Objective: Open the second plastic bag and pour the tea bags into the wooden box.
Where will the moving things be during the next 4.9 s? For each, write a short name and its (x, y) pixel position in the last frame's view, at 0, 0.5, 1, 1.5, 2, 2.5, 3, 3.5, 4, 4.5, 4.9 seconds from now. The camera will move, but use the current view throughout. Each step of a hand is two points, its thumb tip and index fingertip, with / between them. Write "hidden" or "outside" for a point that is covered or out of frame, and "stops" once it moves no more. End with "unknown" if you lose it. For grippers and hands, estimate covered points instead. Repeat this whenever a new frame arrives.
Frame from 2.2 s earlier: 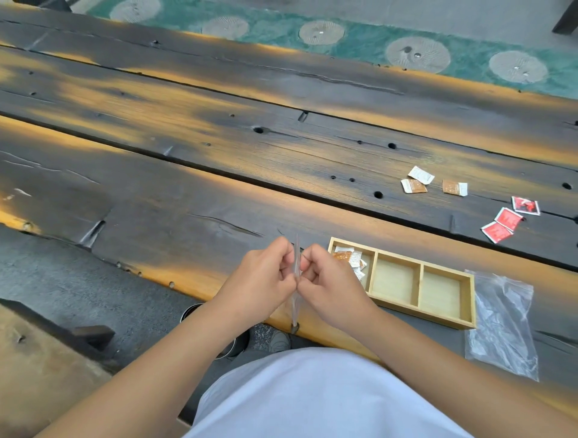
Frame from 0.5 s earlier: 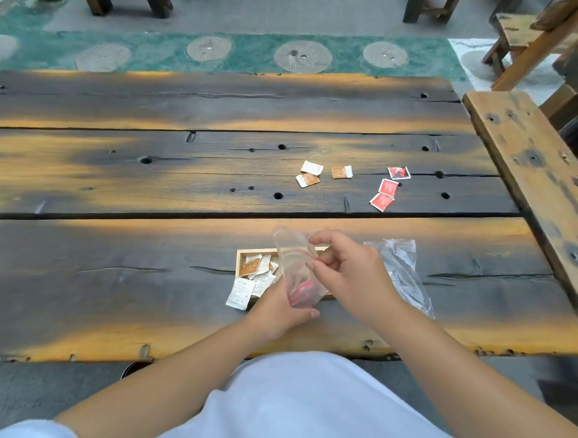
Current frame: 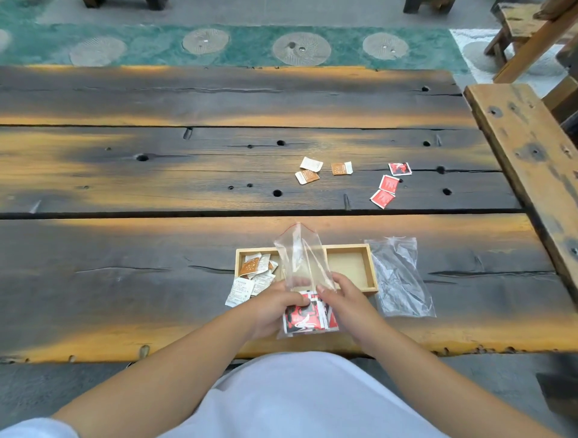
clear zip plastic bag: (305, 280) (308, 290) (308, 286) (307, 269) (307, 266) (307, 265) (311, 272) (316, 278) (326, 283) (348, 285) (382, 273)
pile of red tea bags: (310, 314) (309, 318) (309, 300) (305, 270) (304, 264) (304, 261) (307, 263) (309, 265) (311, 269) (304, 263) (304, 263)
left hand: (308, 306)/(313, 287) (309, 301)/(293, 273) (303, 280)/(309, 291) (293, 270)/(305, 272) (288, 269)/(303, 266) (288, 274)/(305, 260) (297, 286)/(310, 263) (305, 297)/(311, 266) (321, 311)/(322, 278) (348, 260)/(358, 266) (383, 233)/(394, 241)
right hand: (315, 287)/(318, 278) (313, 296)/(314, 286) (315, 286)/(307, 296) (319, 262)/(313, 270) (325, 261)/(318, 264) (327, 265)/(313, 260) (329, 275)/(316, 269) (342, 281)/(326, 269) (363, 292)/(341, 272) (390, 307)/(372, 280) (424, 306)/(419, 286)

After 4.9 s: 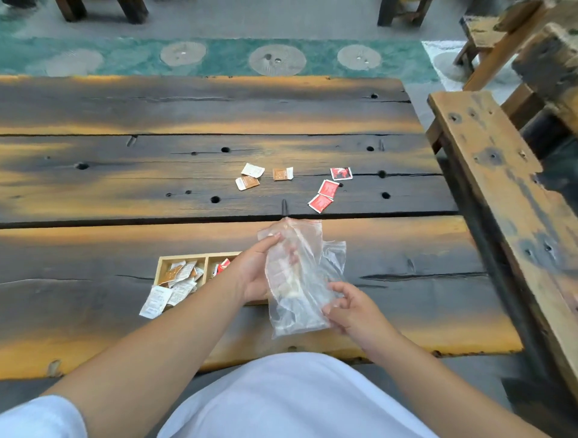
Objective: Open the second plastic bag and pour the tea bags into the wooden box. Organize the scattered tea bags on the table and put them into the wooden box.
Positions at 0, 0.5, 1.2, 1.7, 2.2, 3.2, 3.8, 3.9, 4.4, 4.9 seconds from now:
clear zip plastic bag: (295, 277) (326, 276) (325, 282) (328, 283) stops
three brown and white tea bags: (261, 176) (261, 176) (261, 176) (261, 176) (261, 176) (261, 176) (259, 174) (260, 174) (251, 175) (249, 184)
left hand: (285, 236)/(299, 244) (309, 233)/(306, 236) (301, 243)/(302, 246) (303, 245)/(302, 245) (278, 247)/(275, 234) (225, 205)/(223, 178) (244, 187)/(248, 163) (245, 184)/(250, 167) (242, 185)/(246, 179) (240, 189)/(242, 183)
right hand: (323, 309)/(323, 289) (358, 303)/(356, 306) (352, 301)/(354, 313) (349, 302)/(364, 303) (349, 297)/(369, 290) (268, 204)/(285, 189) (278, 172)/(290, 171) (277, 171)/(286, 169) (261, 170)/(259, 171) (246, 184)/(250, 182)

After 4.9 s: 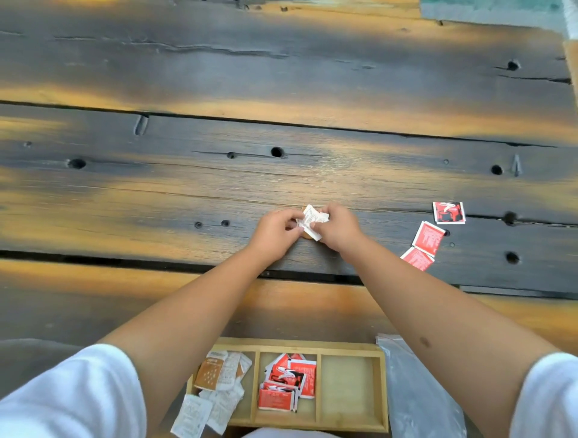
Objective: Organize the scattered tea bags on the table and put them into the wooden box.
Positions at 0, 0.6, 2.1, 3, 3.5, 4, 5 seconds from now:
three brown and white tea bags: (312, 222) (261, 328) (223, 373) (222, 383) (226, 381) (229, 380) hidden
left hand: (301, 231)/(303, 219) (251, 335)/(254, 315) (190, 389)/(192, 366) (206, 382)/(207, 375) (208, 389)/(218, 362) (211, 401)/(215, 357) (404, 319)/(411, 274)
right hand: (310, 225)/(315, 217) (259, 340)/(269, 327) (238, 384)/(241, 363) (215, 418)/(232, 376) (233, 408)/(240, 390) (252, 419)/(248, 398) (435, 326)/(444, 296)

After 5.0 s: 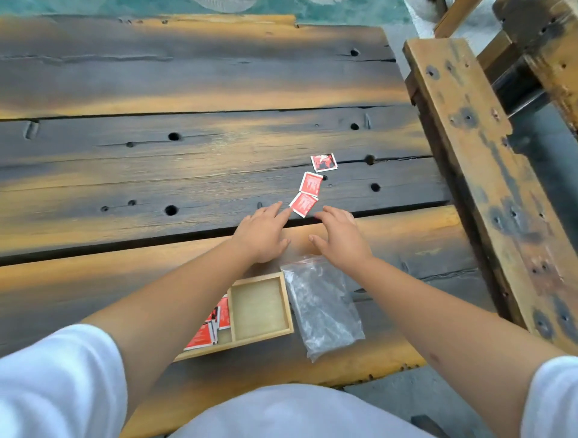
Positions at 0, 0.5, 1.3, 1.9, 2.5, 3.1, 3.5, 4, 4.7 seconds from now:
three red tea bags: (312, 184) (313, 183) (305, 192) (304, 199) (269, 219) (193, 304) (198, 332) (200, 340) (196, 335)
left hand: (290, 238)/(290, 204) (302, 215)/(312, 186) (300, 208)/(303, 204) (297, 213)/(295, 209) (269, 230)/(269, 210) (180, 305)/(186, 294) (182, 326)/(192, 311) (184, 334)/(186, 329) (265, 330)/(263, 302)
right hand: (311, 236)/(317, 214) (321, 181)/(328, 163) (307, 183)/(311, 177) (300, 201)/(307, 191) (272, 219)/(263, 210) (198, 305)/(193, 295) (211, 327)/(201, 317) (209, 329)/(206, 322) (305, 320)/(305, 294)

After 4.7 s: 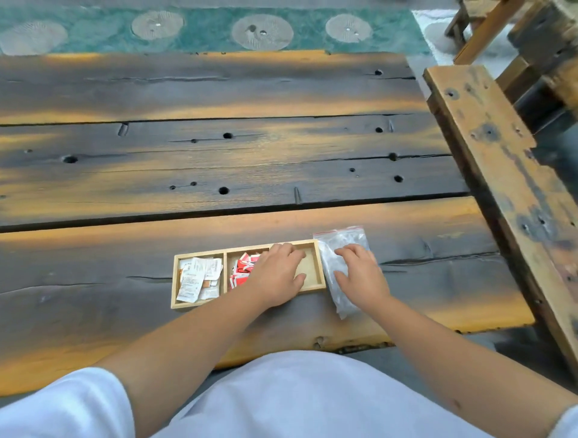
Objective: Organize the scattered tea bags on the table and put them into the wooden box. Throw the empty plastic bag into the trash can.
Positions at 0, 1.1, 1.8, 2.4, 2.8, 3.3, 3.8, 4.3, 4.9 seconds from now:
clear zip plastic bag: (345, 269) (357, 269) (359, 251) (338, 264) (333, 261) (333, 278) (317, 271) (303, 268) (208, 304)
clear zip plastic bag: (345, 269) (357, 271) (359, 254) (340, 266) (336, 264) (335, 277) (317, 271) (303, 268) (208, 304)
left hand: (304, 273)/(302, 254) (344, 296)/(340, 291) (341, 251)/(344, 248) (310, 265)/(316, 260) (300, 261)/(311, 250) (294, 246)/(308, 255) (296, 275)/(293, 240) (283, 284)/(286, 276) (189, 336)/(192, 337)
right hand: (337, 271)/(337, 251) (365, 266)/(375, 267) (373, 248)/(374, 249) (359, 267)/(355, 262) (356, 261)/(346, 254) (354, 242)/(354, 256) (332, 279)/(323, 266) (320, 275)/(317, 267) (232, 309)/(228, 300)

